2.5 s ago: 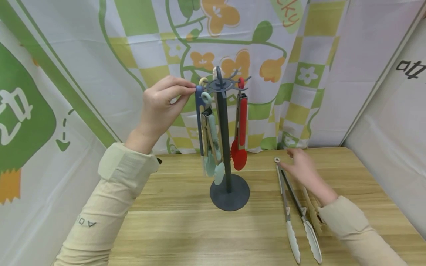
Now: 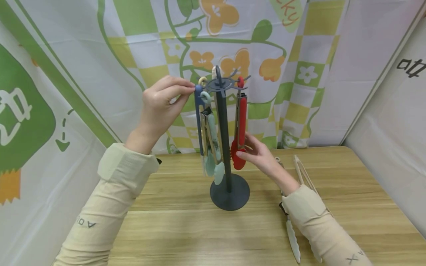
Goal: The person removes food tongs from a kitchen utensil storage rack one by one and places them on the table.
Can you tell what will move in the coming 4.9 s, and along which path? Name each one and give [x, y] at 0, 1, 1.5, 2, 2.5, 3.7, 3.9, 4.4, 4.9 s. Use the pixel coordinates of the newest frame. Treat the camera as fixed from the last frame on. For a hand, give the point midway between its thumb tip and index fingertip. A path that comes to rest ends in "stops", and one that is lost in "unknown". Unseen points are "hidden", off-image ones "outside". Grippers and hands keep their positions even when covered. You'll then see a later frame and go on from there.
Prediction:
red silicone-tipped tongs: [241, 126] [242, 128] [243, 128] [245, 126] [249, 124] [256, 129] [257, 131] [260, 135] [263, 139]
right hand: [231, 142] [232, 143] [232, 143] [233, 142] [237, 141] [244, 144] [246, 145] [250, 148] [255, 150]

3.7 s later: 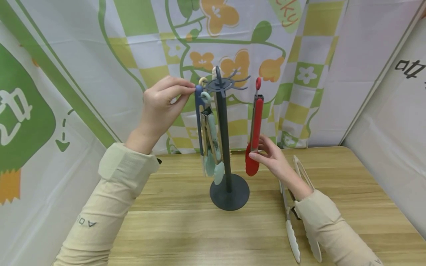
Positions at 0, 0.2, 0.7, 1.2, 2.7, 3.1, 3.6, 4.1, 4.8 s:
red silicone-tipped tongs: [256, 129] [256, 131] [260, 135] [263, 139] [274, 150] [277, 152] [282, 155] [289, 158] [299, 161]
right hand: [244, 144] [245, 145] [250, 148] [254, 150] [271, 159] [274, 160] [279, 162] [286, 165] [296, 168]

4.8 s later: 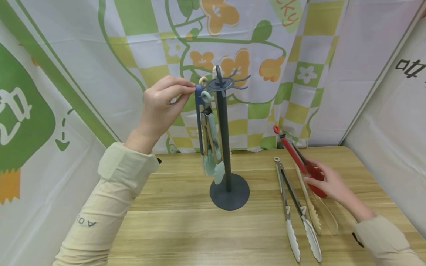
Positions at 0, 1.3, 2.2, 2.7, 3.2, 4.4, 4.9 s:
red silicone-tipped tongs: [300, 160] [321, 164] [334, 168] [335, 174] [333, 179] [331, 188] [330, 189]
right hand: [296, 167] [315, 169] [324, 174] [326, 179] [326, 182] [324, 194] [323, 197]

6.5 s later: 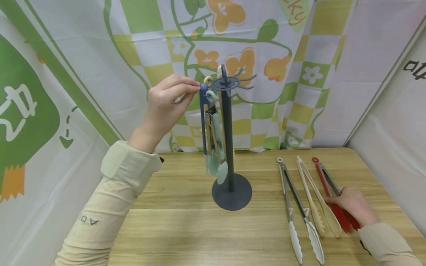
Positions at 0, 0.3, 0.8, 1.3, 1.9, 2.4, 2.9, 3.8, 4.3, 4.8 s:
right hand: [324, 199] [324, 200] [324, 181] [312, 161] [305, 144] [300, 135] [294, 124] [284, 104] [276, 95] [265, 90]

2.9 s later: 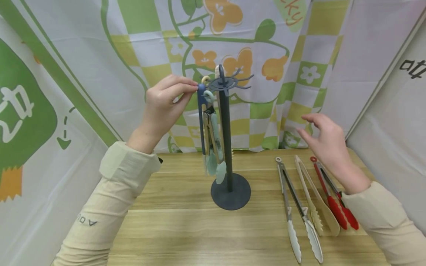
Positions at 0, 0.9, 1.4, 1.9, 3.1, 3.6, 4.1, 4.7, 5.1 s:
right hand: [292, 124] [282, 104] [273, 95] [263, 90] [239, 89] [236, 91] [238, 90] stops

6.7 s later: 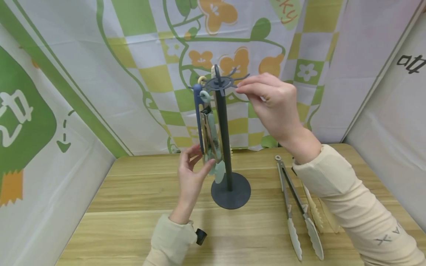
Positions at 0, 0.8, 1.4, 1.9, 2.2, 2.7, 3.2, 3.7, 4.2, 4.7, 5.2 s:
mint green tongs: [212, 137] [212, 138] [212, 142] [211, 141] [210, 140] [205, 140] [198, 147] [192, 154] [189, 159] [188, 163] [186, 169]
left hand: [202, 152] [212, 153] [211, 155] [210, 156] [209, 155] [206, 155] [201, 160] [195, 167] [190, 171] [187, 174] [183, 178]

